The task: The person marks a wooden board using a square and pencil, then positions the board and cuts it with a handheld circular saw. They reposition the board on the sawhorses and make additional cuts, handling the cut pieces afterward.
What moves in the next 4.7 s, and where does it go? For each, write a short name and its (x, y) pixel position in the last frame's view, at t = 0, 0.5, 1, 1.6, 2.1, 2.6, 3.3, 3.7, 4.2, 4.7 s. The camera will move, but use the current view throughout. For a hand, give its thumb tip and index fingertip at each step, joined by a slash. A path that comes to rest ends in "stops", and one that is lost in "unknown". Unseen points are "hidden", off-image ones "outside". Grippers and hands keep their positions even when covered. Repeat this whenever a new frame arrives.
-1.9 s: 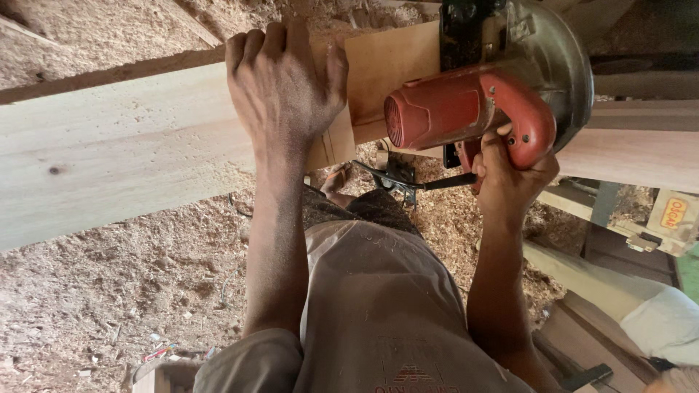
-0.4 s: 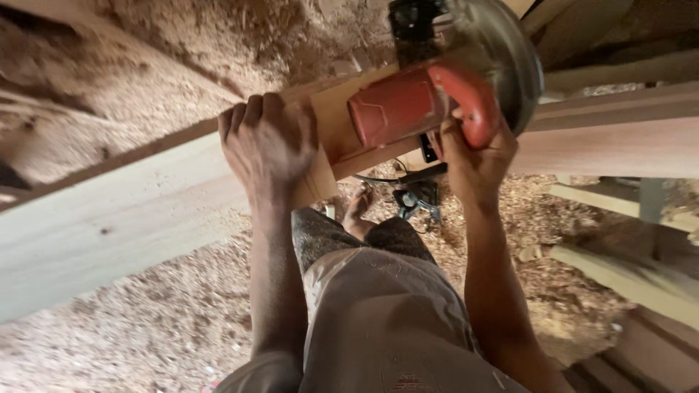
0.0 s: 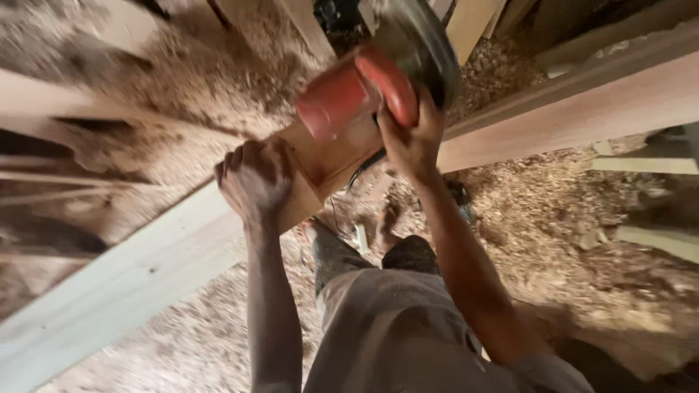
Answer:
red handheld circular saw: (377, 74) (503, 174) (540, 181) (538, 180) (522, 158) (518, 150) (513, 140) (506, 137) (502, 135) (502, 130)
long pale wooden board: (153, 271) (154, 264) (229, 221) (263, 217) (260, 202) (266, 191) (267, 189) (264, 189) (267, 188) (271, 191)
left hand: (276, 139)/(262, 147) (209, 281)/(176, 217) (274, 238)/(255, 163) (417, 139)/(369, 73) (440, 121)/(370, 70) (438, 113)/(371, 69) (435, 110)/(369, 66) (434, 110)/(369, 66) (413, 107)/(367, 64) (400, 103)/(366, 69)
right hand: (382, 106)/(399, 83) (491, 218)/(507, 207) (530, 218)/(548, 203) (539, 216)/(556, 200) (528, 187)/(532, 166) (527, 182)/(533, 172) (522, 174)/(526, 170) (515, 170)/(520, 166) (510, 164)/(513, 158) (508, 162)/(517, 157)

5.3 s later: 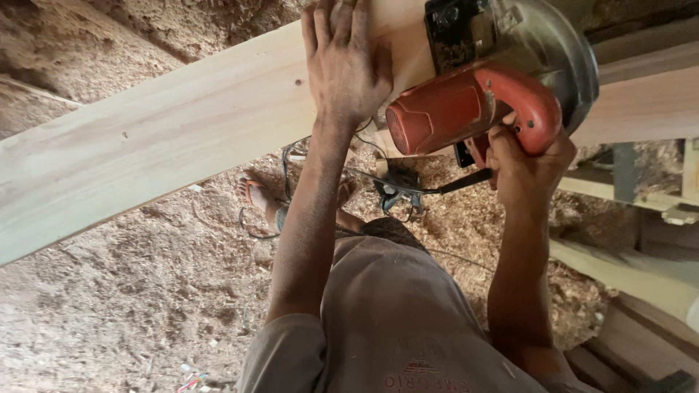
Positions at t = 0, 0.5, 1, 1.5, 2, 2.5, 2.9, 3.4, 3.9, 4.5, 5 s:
red handheld circular saw: (497, 87) (502, 90) (497, 70) (497, 57) (492, 52) (489, 43) (505, 44) (489, 29) (479, 10) (484, 11) (480, 4)
long pale wooden board: (224, 115) (231, 115) (224, 104) (227, 100) (223, 98) (222, 97) (240, 106) (218, 98) (210, 87) stops
left hand: (384, 43)/outside (383, 45)/outside (378, 32)/outside (383, 25)/outside (380, 21)/outside (381, 27)/outside (399, 39)/outside (413, 56)/outside (415, 58)/outside stops
right hand: (498, 127)/(507, 118) (505, 136)/(515, 129) (501, 110)/(512, 106) (499, 100)/(509, 96) (497, 95)/(508, 89) (492, 89)/(503, 81) (505, 95)/(515, 83) (491, 76)/(502, 68) (484, 57)/(493, 51) (487, 65)/(497, 53) (483, 57)/(495, 44)

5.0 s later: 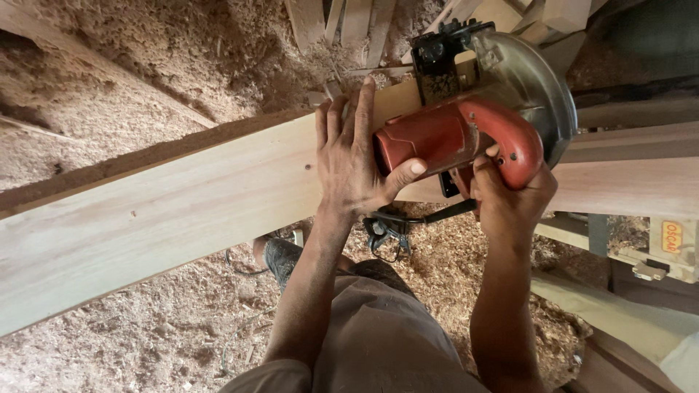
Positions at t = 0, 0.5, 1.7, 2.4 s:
red handheld circular saw: (477, 114) (474, 102) (516, 259) (480, 272)
long pale wooden board: (235, 191) (230, 191) (271, 245) (268, 271)
left hand: (424, 166)/(362, 81) (427, 168)/(348, 74) (389, 147)/(359, 99) (453, 296)/(500, 260)
right hand: (480, 157)/(491, 149) (473, 143)/(482, 136) (507, 301)/(535, 280) (450, 320)/(449, 307)

